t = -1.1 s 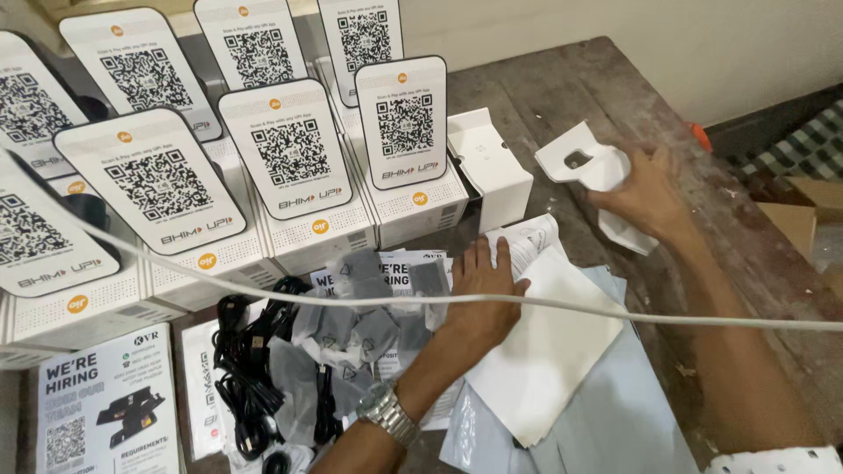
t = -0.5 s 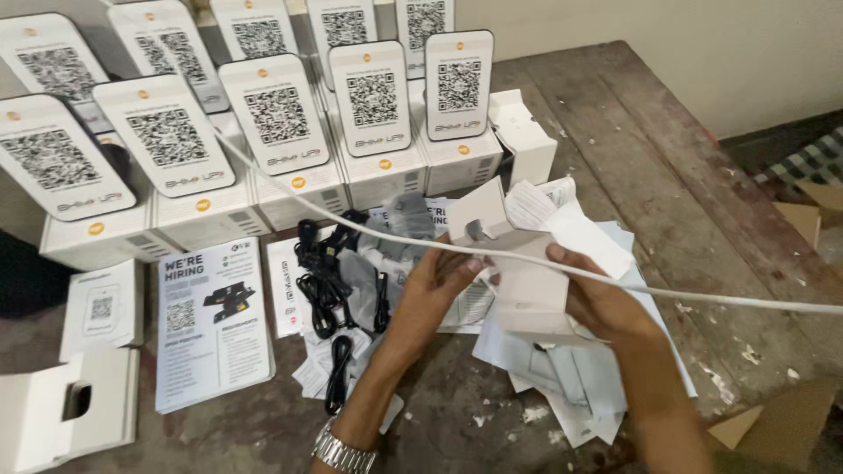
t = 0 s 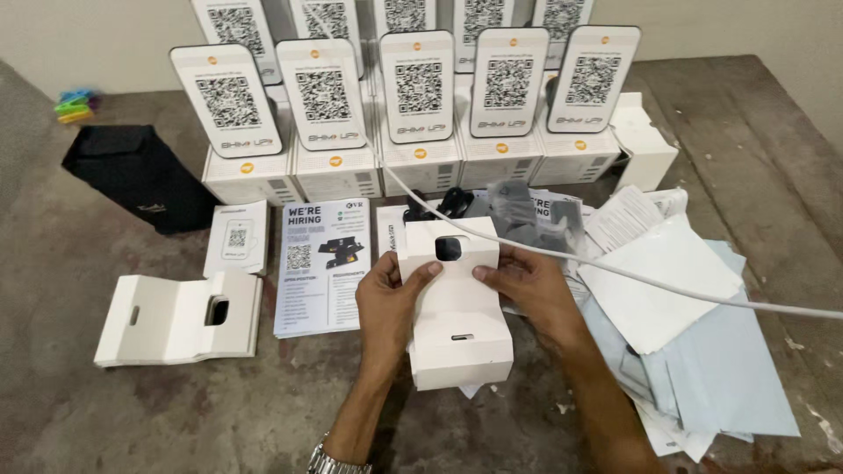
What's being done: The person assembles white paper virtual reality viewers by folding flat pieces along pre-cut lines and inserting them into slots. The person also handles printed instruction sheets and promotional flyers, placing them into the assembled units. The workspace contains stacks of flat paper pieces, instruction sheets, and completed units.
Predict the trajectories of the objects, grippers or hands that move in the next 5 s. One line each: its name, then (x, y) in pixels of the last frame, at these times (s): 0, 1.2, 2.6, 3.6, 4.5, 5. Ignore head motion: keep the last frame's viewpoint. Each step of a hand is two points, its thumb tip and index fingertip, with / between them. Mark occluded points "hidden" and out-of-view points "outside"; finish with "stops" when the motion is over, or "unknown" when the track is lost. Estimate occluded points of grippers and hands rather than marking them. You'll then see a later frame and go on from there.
white folded cardboard insert: (456, 303) (339, 354) (183, 316) (174, 318) stops
bunch of black cables: (437, 205) (437, 205) (437, 205) (437, 205) (470, 227) (491, 249)
white QR code sheets: (391, 234) (391, 234) (391, 234) (391, 234) (391, 234) (431, 245)
left hand: (434, 266)/(427, 265) (322, 313)/(333, 297) (135, 302)/(111, 287) (375, 294)/(370, 262) (511, 268)/(482, 230) (441, 240)/(403, 217)
right hand: (478, 272)/(477, 254) (384, 291)/(384, 260) (226, 369)/(229, 307) (439, 306)/(436, 282) (509, 302)/(511, 244) (497, 280)/(493, 242)

